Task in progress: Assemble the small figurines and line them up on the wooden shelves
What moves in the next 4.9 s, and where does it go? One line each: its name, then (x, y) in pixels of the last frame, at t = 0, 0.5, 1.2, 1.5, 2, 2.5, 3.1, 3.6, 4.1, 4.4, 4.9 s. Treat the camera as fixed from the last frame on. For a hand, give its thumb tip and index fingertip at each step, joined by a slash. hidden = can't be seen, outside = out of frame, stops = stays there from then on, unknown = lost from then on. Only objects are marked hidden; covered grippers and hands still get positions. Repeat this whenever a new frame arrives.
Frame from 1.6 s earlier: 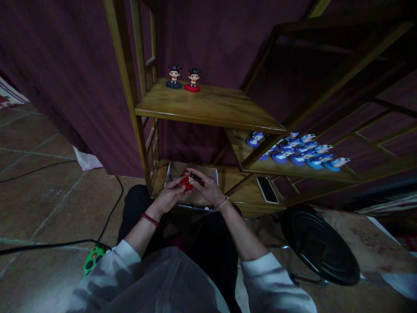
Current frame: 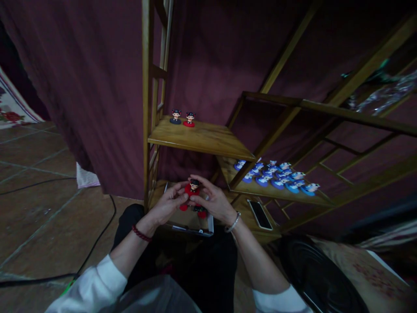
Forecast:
black-haired figurine on a red base: (193, 187) (197, 179) (207, 147) (206, 133) (202, 132) (202, 134) (201, 133) (201, 133) (202, 133) (204, 131) (211, 122)
left hand: (190, 196)/(193, 183) (193, 189)/(195, 176) (201, 159)/(200, 146) (200, 143)/(201, 134) (195, 138)/(197, 136) (195, 139)/(197, 139) (195, 138)/(197, 141) (196, 139)/(197, 139) (197, 136)/(197, 139) (199, 135)/(198, 139) (205, 134)/(204, 135)
right hand: (192, 198)/(191, 177) (195, 191)/(194, 166) (204, 161)/(203, 132) (203, 145)/(201, 119) (197, 142)/(194, 121) (200, 135)/(196, 123) (199, 136)/(195, 126) (200, 141)/(198, 116) (201, 143)/(200, 116) (202, 141)/(202, 114) (207, 130)/(211, 107)

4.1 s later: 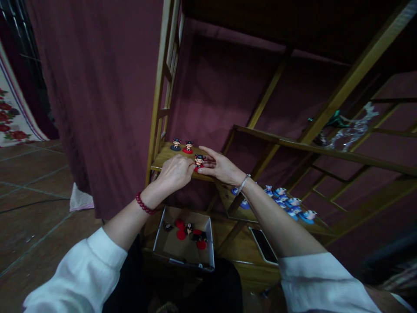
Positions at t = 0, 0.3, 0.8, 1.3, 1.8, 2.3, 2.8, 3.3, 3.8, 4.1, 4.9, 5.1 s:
black-haired figurine on a red base: (199, 163) (200, 161) (205, 153) stops
left hand: (194, 165)/(194, 167) (196, 165)/(195, 167) (201, 163)/(201, 163) (208, 165)/(203, 164) (214, 163)/(203, 160) (215, 163)/(203, 158) (213, 162)/(203, 158) stops
right hand: (198, 172)/(197, 147) (199, 169)/(198, 145) (203, 159)/(206, 139) (201, 157)/(204, 138) (201, 155)/(203, 138) (201, 155)/(204, 139) (201, 155)/(203, 139) (201, 155)/(204, 138) (202, 155)/(204, 138) (202, 155)/(204, 139) (203, 156)/(201, 145) (203, 157)/(201, 146)

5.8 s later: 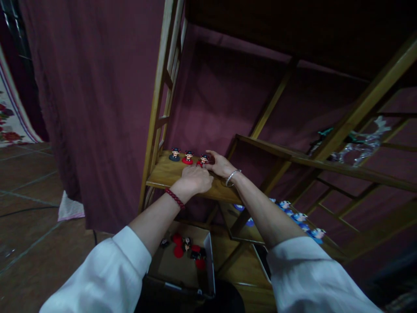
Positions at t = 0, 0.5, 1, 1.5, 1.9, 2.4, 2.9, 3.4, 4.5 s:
left hand: (213, 176)/(204, 176) (214, 180)/(209, 181) (220, 201)/(220, 202) (203, 256)/(204, 255) (189, 272)/(191, 271) (174, 291)/(176, 286) (164, 275)/(164, 270) (163, 273)/(163, 253) (162, 262)/(163, 241)
right hand: (203, 167)/(204, 151) (209, 163)/(209, 153) (214, 182)/(209, 173) (194, 253)/(185, 244) (182, 262)/(181, 252) (177, 275)/(175, 270) (175, 273)/(171, 270) (176, 266)/(174, 257) (177, 265)/(175, 253)

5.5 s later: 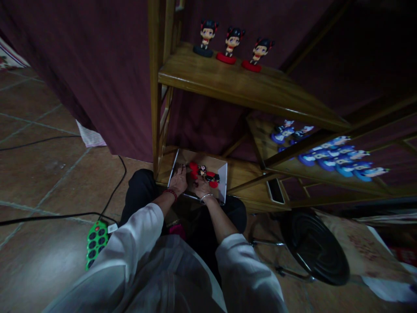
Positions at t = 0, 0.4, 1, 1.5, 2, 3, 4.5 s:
black-haired figurine without a base: (182, 168) (182, 168) (182, 167) (182, 168) (184, 170) (189, 176) (193, 177)

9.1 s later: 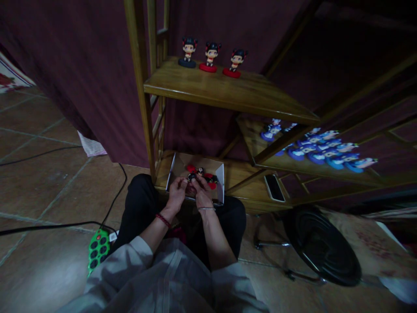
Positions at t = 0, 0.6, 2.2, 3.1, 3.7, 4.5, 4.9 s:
black-haired figurine without a base: (190, 178) (190, 177) (191, 181) (206, 183) (204, 185) stops
left hand: (188, 179)/(188, 181) (188, 179)/(188, 181) (189, 187)/(188, 183) (187, 186)/(189, 184) (193, 183)/(198, 177) (193, 181)/(196, 180) (192, 184)/(194, 178)
right hand: (193, 180)/(195, 174) (193, 179)/(195, 173) (192, 182)/(191, 179) (201, 181)/(202, 178) (200, 184)/(203, 181) stops

